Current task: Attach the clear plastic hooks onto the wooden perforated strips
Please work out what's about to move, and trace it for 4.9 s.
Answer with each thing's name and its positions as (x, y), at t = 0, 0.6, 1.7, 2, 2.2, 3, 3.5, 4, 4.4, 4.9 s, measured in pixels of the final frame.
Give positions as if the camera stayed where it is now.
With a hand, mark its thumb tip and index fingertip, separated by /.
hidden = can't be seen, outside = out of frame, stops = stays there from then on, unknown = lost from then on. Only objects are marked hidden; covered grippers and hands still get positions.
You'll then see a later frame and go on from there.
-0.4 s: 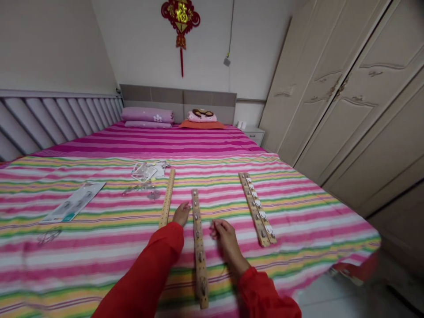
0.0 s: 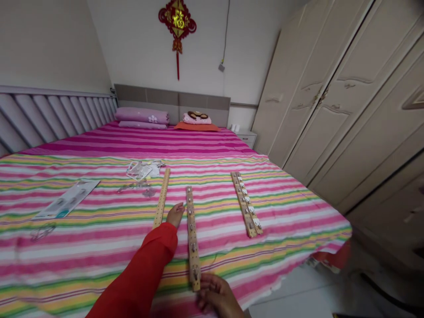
wooden strip with a row of clear hooks: (191, 230) (198, 223) (233, 200) stops
light wooden perforated strip: (162, 199) (162, 199) (162, 199) (162, 199) (162, 199) (162, 197) (175, 200) (180, 209) stops
clear plastic hook: (189, 189) (190, 186) (229, 174) stops
left hand: (185, 208)/(184, 204) (183, 209)/(182, 206) (185, 208)/(182, 206) (184, 209)/(182, 206) (185, 209)/(183, 206) (162, 219)/(158, 216) (175, 227)/(175, 225) (183, 228)/(183, 222) (149, 200)/(148, 200) (146, 199)/(148, 198)
right hand: (200, 290)/(198, 280) (213, 269)/(208, 264) (237, 225)/(236, 224) (241, 226)/(240, 226) (241, 227)/(239, 228) (203, 237)/(205, 241) (183, 231)/(183, 230) (183, 219)/(180, 215) (185, 219)/(183, 218) (185, 219)/(183, 220)

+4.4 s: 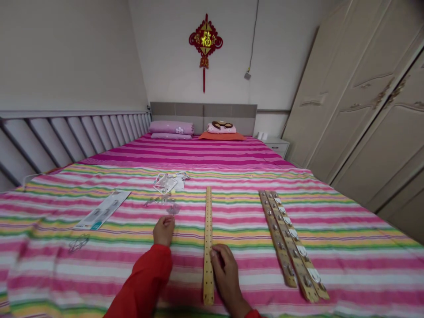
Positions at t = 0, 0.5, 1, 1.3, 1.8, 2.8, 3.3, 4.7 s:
clear plastic hook: (174, 210) (174, 213) (170, 228) (173, 229) (180, 245) (207, 278) (210, 279) (207, 285)
left hand: (174, 218)/(173, 218) (171, 217)/(173, 215) (173, 237)/(172, 233) (171, 235)/(170, 233) (177, 249)/(175, 249) (208, 288)/(206, 282) (209, 292)/(207, 291) (206, 282)/(202, 284)
right hand: (213, 252)/(211, 250) (214, 252)/(211, 253) (214, 245)/(210, 246) (193, 234)/(189, 233) (202, 252)/(199, 251) (225, 284)/(214, 275) (228, 276)/(219, 266) (211, 274)/(215, 274)

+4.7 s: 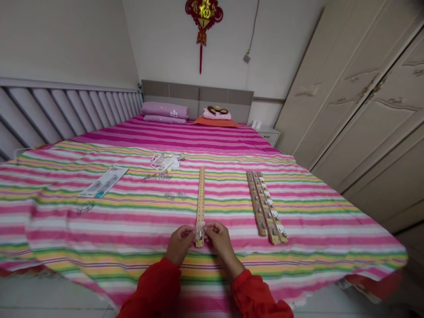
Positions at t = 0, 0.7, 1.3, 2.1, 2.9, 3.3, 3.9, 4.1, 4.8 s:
clear plastic hook: (181, 195) (181, 195) (181, 195) (181, 195) (181, 195) (181, 194) (181, 197) (190, 206) (200, 210)
left hand: (199, 230)/(195, 233) (198, 230)/(195, 234) (198, 231)/(194, 233) (201, 221)/(194, 234) (181, 203)/(181, 204) (179, 196)/(183, 194) (182, 201)/(180, 198) (189, 209)/(188, 206) (200, 210)/(197, 209)
right hand: (203, 226)/(205, 227) (203, 225)/(205, 228) (203, 225)/(206, 227) (202, 234)/(204, 244) (206, 230)/(206, 243) (209, 231)/(207, 242) (212, 219)/(211, 227) (208, 217)/(207, 224) (205, 211)/(207, 216)

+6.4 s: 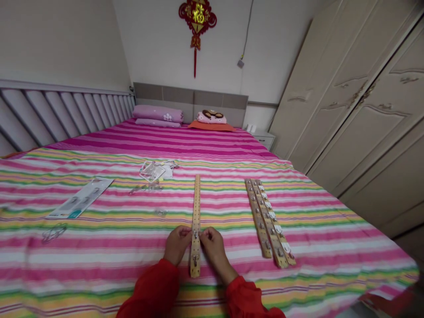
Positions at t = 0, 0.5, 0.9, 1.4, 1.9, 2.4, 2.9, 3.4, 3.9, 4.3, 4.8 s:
clear plastic hook: (160, 212) (160, 212) (160, 212) (160, 212) (160, 212) (155, 212) (174, 222) (184, 235) (194, 245) (196, 236) (198, 226)
left hand: (195, 231)/(192, 232) (195, 231)/(190, 231) (196, 220)/(188, 231) (195, 221)/(188, 231) unknown
right hand: (200, 232)/(204, 239) (199, 232)/(203, 237) (198, 233)/(202, 236) (198, 235)/(202, 236) (201, 231)/(204, 238) (201, 231)/(204, 239) (202, 231)/(204, 238) (197, 239)/(200, 239) (198, 241)/(197, 243) (205, 235)/(203, 240) (203, 228)/(204, 229)

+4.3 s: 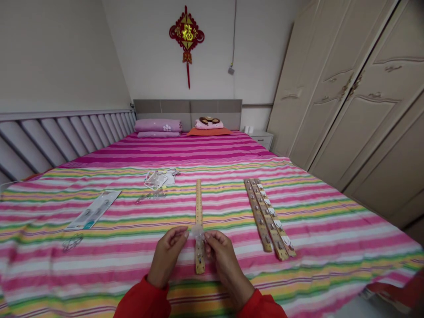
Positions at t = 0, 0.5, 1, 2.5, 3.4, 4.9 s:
clear plastic hook: (197, 233) (199, 225) (200, 215) (199, 216) (200, 217) (201, 224)
left hand: (190, 233)/(188, 229) (197, 221)/(195, 220) (200, 210)/(197, 212) (199, 211)/(195, 213) (199, 210)/(194, 215) (193, 217)/(192, 223)
right hand: (205, 233)/(205, 238) (204, 227)/(206, 229) (203, 217)/(205, 219) (203, 216)/(204, 218) (202, 217)/(205, 219) (206, 216)/(206, 226)

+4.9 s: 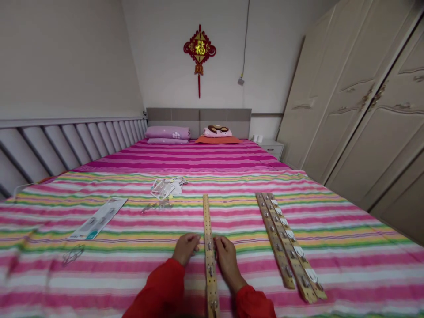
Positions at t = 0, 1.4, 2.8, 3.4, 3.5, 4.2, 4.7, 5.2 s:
clear plastic hook: (198, 242) (188, 230) (206, 252) (203, 247) (206, 247) (206, 239) (209, 225) (208, 225)
left hand: (200, 234)/(199, 241) (186, 228)/(184, 223) (203, 250)/(199, 248) (208, 247)/(200, 238) (206, 245)/(199, 237) (202, 235)/(197, 237) (208, 219)/(204, 220) (207, 218)/(204, 219)
right hand: (215, 236)/(214, 246) (218, 233)/(217, 241) (216, 240)/(216, 248) (211, 246)/(211, 254) (212, 246)/(211, 254) (216, 242)/(214, 245) (215, 226)/(216, 229) (212, 224)/(214, 229)

